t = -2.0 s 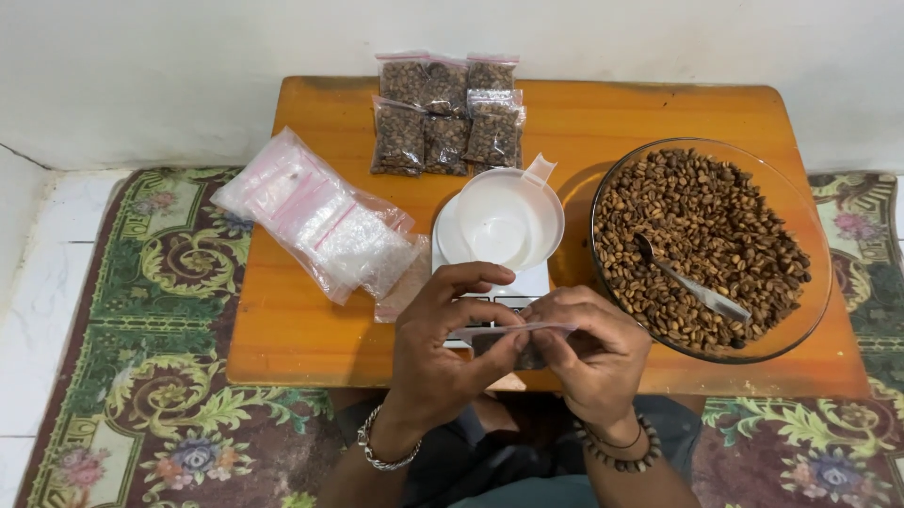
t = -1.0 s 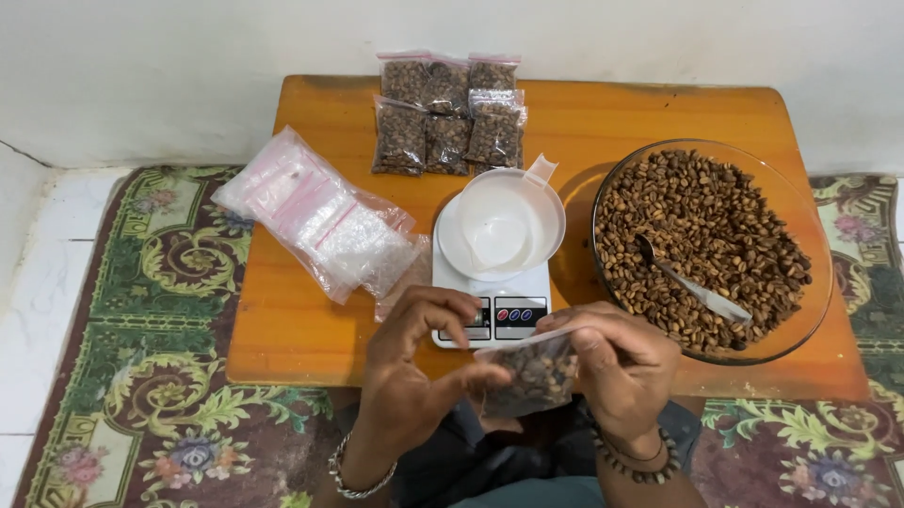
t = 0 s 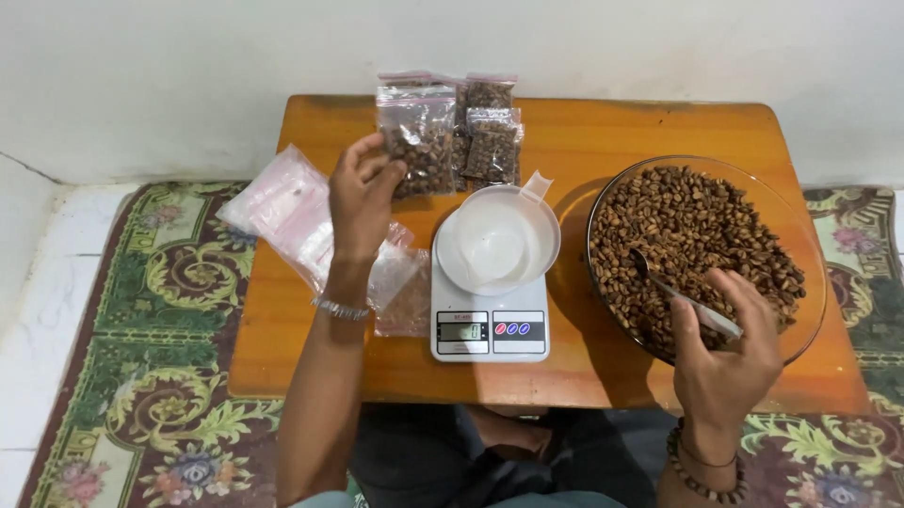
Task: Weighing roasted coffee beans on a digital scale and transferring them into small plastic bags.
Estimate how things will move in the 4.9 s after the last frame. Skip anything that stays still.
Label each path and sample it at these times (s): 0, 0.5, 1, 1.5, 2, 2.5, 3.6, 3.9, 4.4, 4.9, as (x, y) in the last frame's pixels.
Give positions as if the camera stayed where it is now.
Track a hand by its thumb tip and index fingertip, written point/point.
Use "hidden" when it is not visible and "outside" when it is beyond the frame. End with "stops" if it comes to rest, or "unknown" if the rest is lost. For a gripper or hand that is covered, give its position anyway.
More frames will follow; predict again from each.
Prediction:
small zip bag of coffee beans: (418, 141) (461, 141) (450, 149) stops
metal spoon: (682, 298) (690, 296) (696, 299) (718, 309) (691, 300) (704, 305) (678, 271) (653, 284) (670, 287) (587, 288)
left hand: (400, 170)/(380, 139) (449, 179)/(455, 144) (457, 177)/(443, 137) (414, 168)/(402, 150) (429, 212)/(427, 200) (435, 213)/(435, 205) stops
right hand: (680, 300)/(715, 275) (677, 299)/(706, 275) (678, 301)/(695, 280) (719, 304)/(709, 295) (688, 297)/(680, 296) (733, 315)/(720, 309) (680, 276)/(669, 270) (644, 291)/(639, 278) (677, 284)/(674, 275) (606, 292)/(584, 283)

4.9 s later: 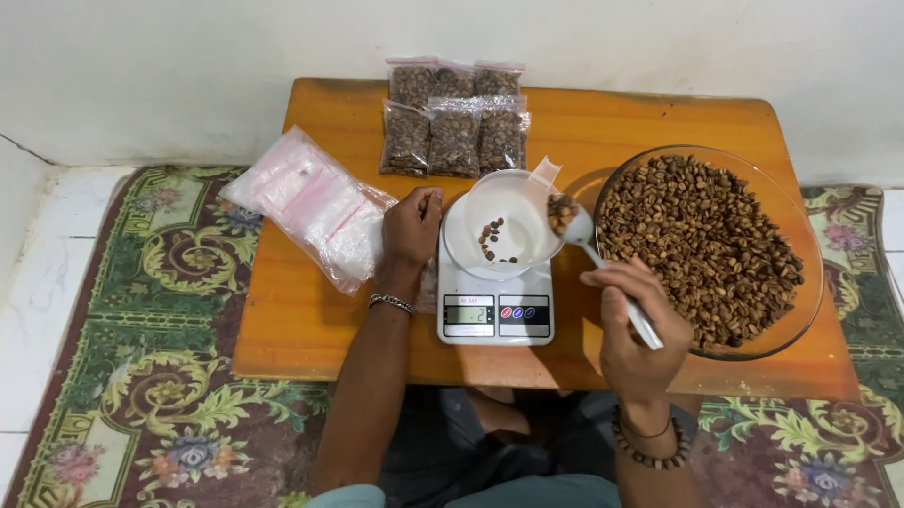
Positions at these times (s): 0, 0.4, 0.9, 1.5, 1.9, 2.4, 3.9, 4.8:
metal spoon: (605, 271) (589, 274) (685, 266) (672, 279) (608, 273) (563, 275) (653, 270) (653, 264)
right hand: (615, 279)/(592, 271) (594, 283)/(574, 274) (691, 275)/(686, 265) (671, 286)/(663, 276) (605, 293)/(601, 280) (566, 291)/(546, 281) (645, 284)/(635, 271) (648, 275)/(632, 260)

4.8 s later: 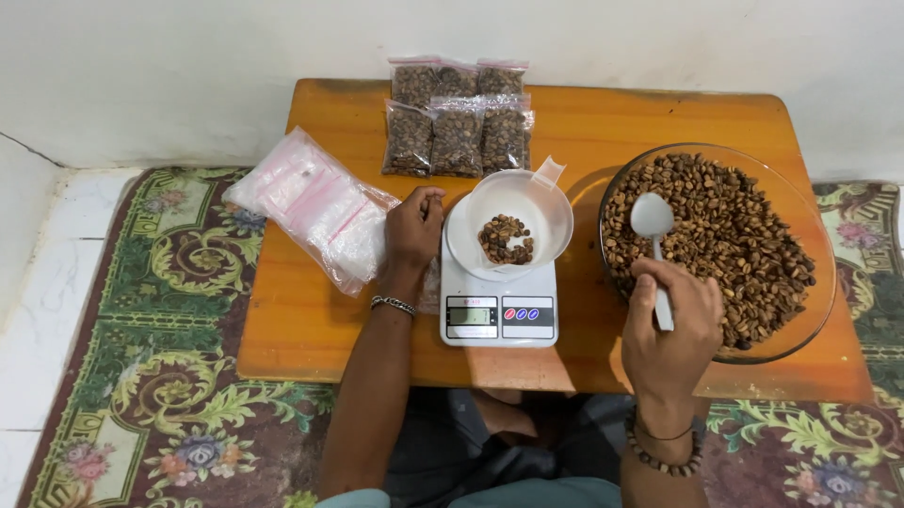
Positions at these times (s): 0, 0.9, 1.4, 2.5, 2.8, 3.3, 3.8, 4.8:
metal spoon: (658, 262) (622, 270) (630, 277) (669, 285) (659, 283) (599, 279) (648, 265) (580, 271)
right hand: (653, 274)/(637, 259) (624, 289)/(605, 278) (624, 302)/(617, 290) (678, 284)/(660, 292) (669, 293)/(651, 295) (600, 289)/(582, 285) (639, 272)/(625, 270) (576, 289)/(561, 282)

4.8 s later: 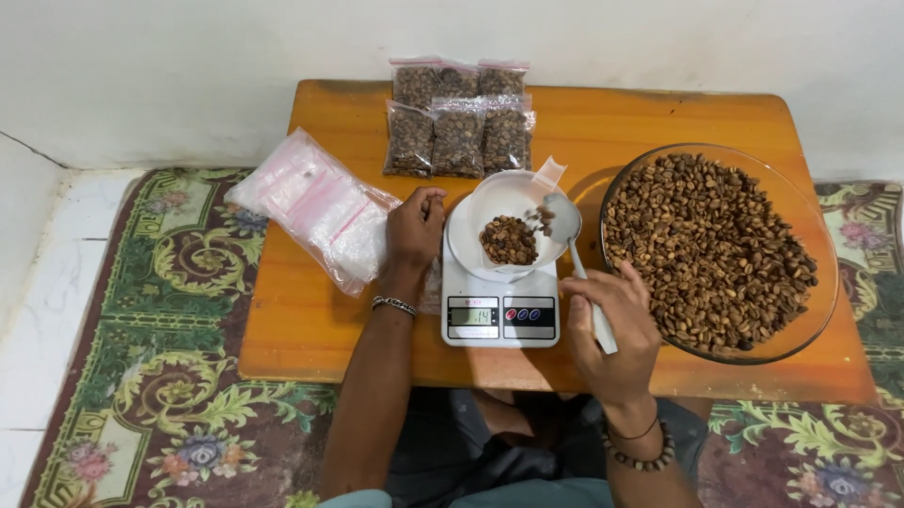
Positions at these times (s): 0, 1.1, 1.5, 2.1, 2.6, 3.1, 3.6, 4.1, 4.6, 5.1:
metal spoon: (582, 272) (665, 268) (596, 277) (664, 275) (681, 271) (594, 275) (671, 260) (665, 269) (644, 265) (580, 276)
right hand: (578, 290)/(563, 282) (683, 277)/(652, 264) (603, 295)/(576, 288) (651, 282)/(645, 276) (690, 282)/(677, 274) (602, 290)/(578, 279) (664, 276)/(647, 261) (680, 275)/(654, 260) (652, 287)/(640, 268) (590, 292)/(566, 278)

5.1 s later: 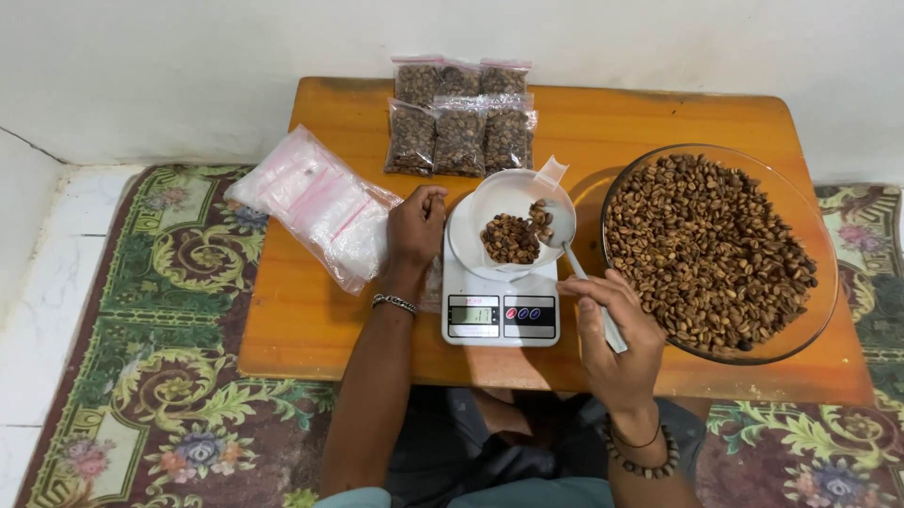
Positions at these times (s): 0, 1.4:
metal spoon: (581, 275) (656, 269)
right hand: (591, 291)/(566, 277) (665, 285)/(650, 269)

